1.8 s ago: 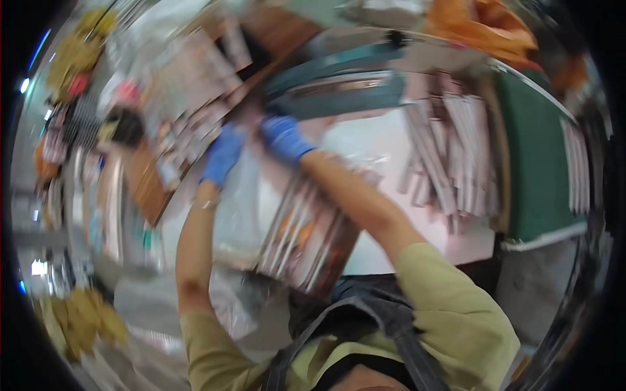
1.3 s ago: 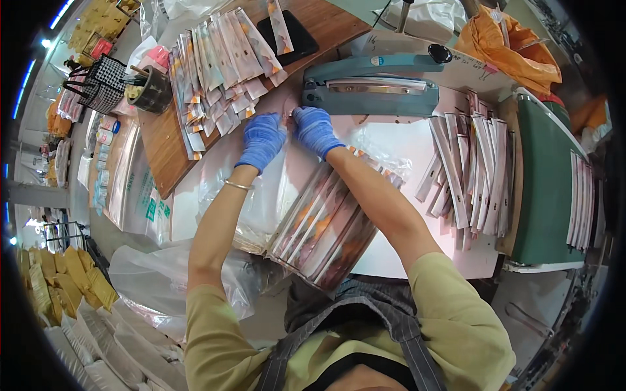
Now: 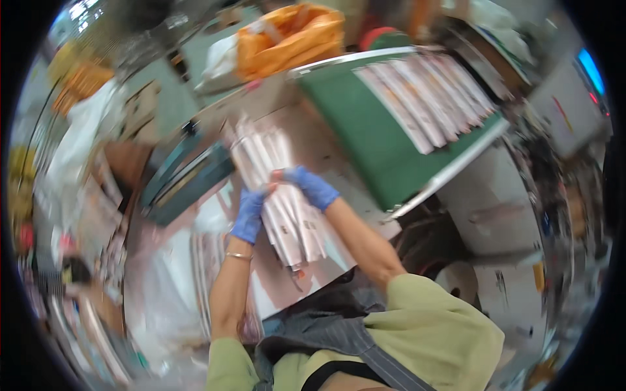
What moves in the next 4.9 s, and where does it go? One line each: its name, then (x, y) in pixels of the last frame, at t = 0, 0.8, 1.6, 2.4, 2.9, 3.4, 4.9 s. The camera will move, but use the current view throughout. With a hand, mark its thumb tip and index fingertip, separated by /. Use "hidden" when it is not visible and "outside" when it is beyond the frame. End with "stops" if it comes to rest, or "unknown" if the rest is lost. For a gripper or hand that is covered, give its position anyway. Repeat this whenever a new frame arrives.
sealed clear pack of long packets: (213, 274) (213, 274) (213, 274) (213, 274) (213, 274) (213, 274) (188, 355)
bundle of long pink packets: (279, 194) (278, 312) (266, 350) (229, 269) (222, 298) (252, 230) (157, 345)
clear plastic bag: hidden hidden (170, 320) (238, 279) (218, 292) (248, 224) (150, 344)
left hand: (271, 188)/(263, 175) (259, 285)/(265, 246) (216, 346)/(197, 335) (190, 265)/(177, 254) (203, 277)/(186, 275) (228, 201)/(220, 191) outside/(140, 366)
right hand: (275, 175)/(268, 171) (242, 276)/(226, 237) (206, 334)/(205, 334) (295, 247)/(286, 250) (215, 247)/(190, 240) (174, 128)/(178, 123) (234, 372)/(217, 344)

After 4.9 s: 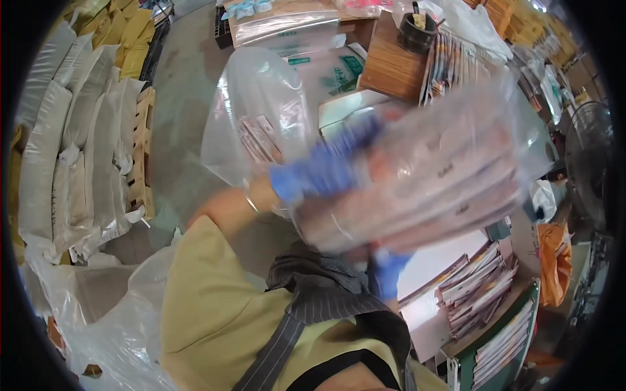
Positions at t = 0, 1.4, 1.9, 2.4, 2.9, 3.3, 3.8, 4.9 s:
bundle of long pink packets: (474, 288) (474, 288) (475, 281) (471, 277) (506, 270) (466, 278) (391, 273) (379, 268)
clear plastic bag: hidden hidden hidden hidden hidden hidden (394, 141) (412, 162)
large clear plastic sack: (259, 117) (285, 137) (283, 115) stops
left hand: (372, 164)/(386, 119) (253, 59)/(258, 50) (465, 261)/(472, 250) (488, 278)/(489, 266) (482, 287)/(527, 226) (473, 278)/(488, 267) (384, 153)/(383, 147) (419, 199)/(409, 198)
right hand: (363, 243)/(385, 221) (399, 192)/(416, 178) (498, 290)/(509, 300) (491, 279)/(485, 271) (483, 289)/(529, 275) (491, 270)/(511, 249) (432, 232)/(423, 231) (419, 222)/(410, 222)

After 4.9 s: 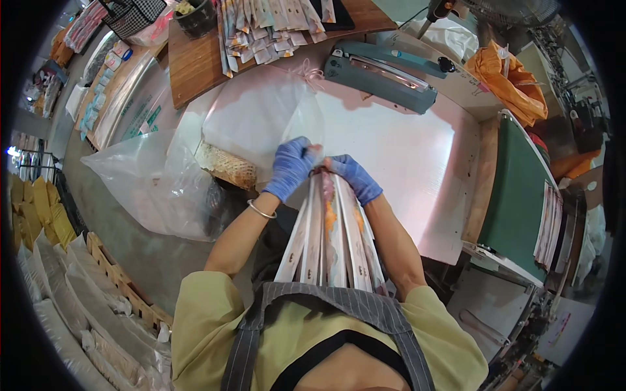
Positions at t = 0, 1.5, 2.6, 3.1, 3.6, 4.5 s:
bundle of long pink packets: (329, 233) (383, 233) (401, 139) (390, 139) (347, 155) (353, 150)
clear plastic bag: (279, 122) (384, 212) (401, 132) (391, 135) (348, 150) (355, 145)
teal heat sealer: (383, 75) (383, 75) (376, 64) (399, 83) (398, 77) (398, 77)
left hand: (314, 145)/(305, 152) (346, 204)/(373, 191) (404, 108)/(401, 101) (362, 147)/(358, 140) (266, 132)/(260, 131) (280, 123)/(276, 98)
right hand: (327, 166)/(322, 172) (410, 259)/(414, 234) (436, 49)/(438, 48) (456, 85)/(457, 82) (347, 151)/(354, 135) (307, 156)/(310, 158)

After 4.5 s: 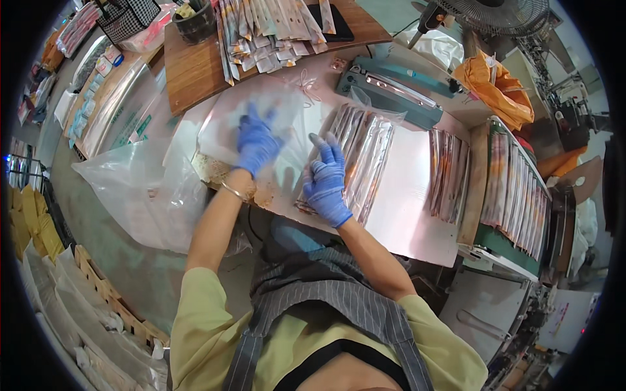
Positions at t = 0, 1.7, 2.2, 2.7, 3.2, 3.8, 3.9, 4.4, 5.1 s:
bundle of long pink packets: (509, 191) (452, 173) (507, 172) (433, 239) (342, 264) (406, 256) (412, 261) (494, 193) (480, 155)
clear plastic bag: (256, 127) (275, 125) (275, 125) (275, 125) (271, 133) (403, 209) (397, 234) (453, 170) (458, 158)
left hand: (282, 133)/(279, 107) (443, 158)/(430, 136) (435, 198)/(460, 129) (413, 202)/(419, 197) (284, 198)/(293, 183) (379, 242)/(392, 231) (363, 269)/(379, 260) (450, 95)/(457, 96) (462, 173)/(469, 152)
right hand: (313, 165)/(316, 167) (450, 153)/(444, 155) (461, 209)/(486, 155) (417, 187)/(416, 157) (298, 178)/(292, 174) (408, 251)/(396, 242) (400, 277)/(388, 268) (517, 189)/(516, 183) (490, 133)/(497, 125)

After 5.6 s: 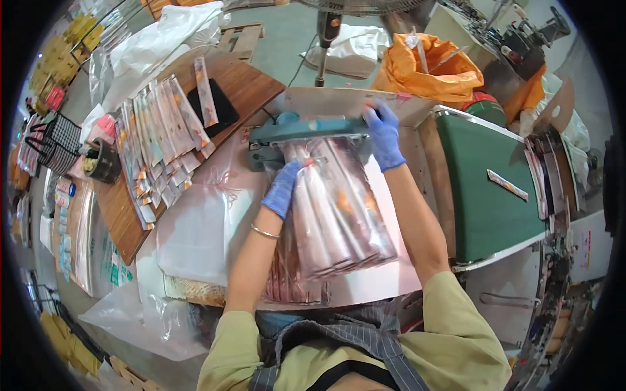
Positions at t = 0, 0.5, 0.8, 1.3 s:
bundle of long pink packets: (289, 269) (289, 269) (289, 269) (275, 319)
clear plastic bag: (289, 269) (289, 269) (289, 269) (275, 319)
bundle of long pink packets: (337, 205) (328, 213) (294, 237) (264, 276)
clear plastic bag: (335, 198) (327, 206) (296, 224) (273, 242)
left hand: (308, 161)/(312, 164) (303, 170)/(301, 170) (274, 207)/(261, 200) (280, 325)/(226, 286)
right hand: (363, 104)/(362, 102) (375, 120)/(374, 117) (329, 220)/(335, 208) (297, 313)/(297, 286)

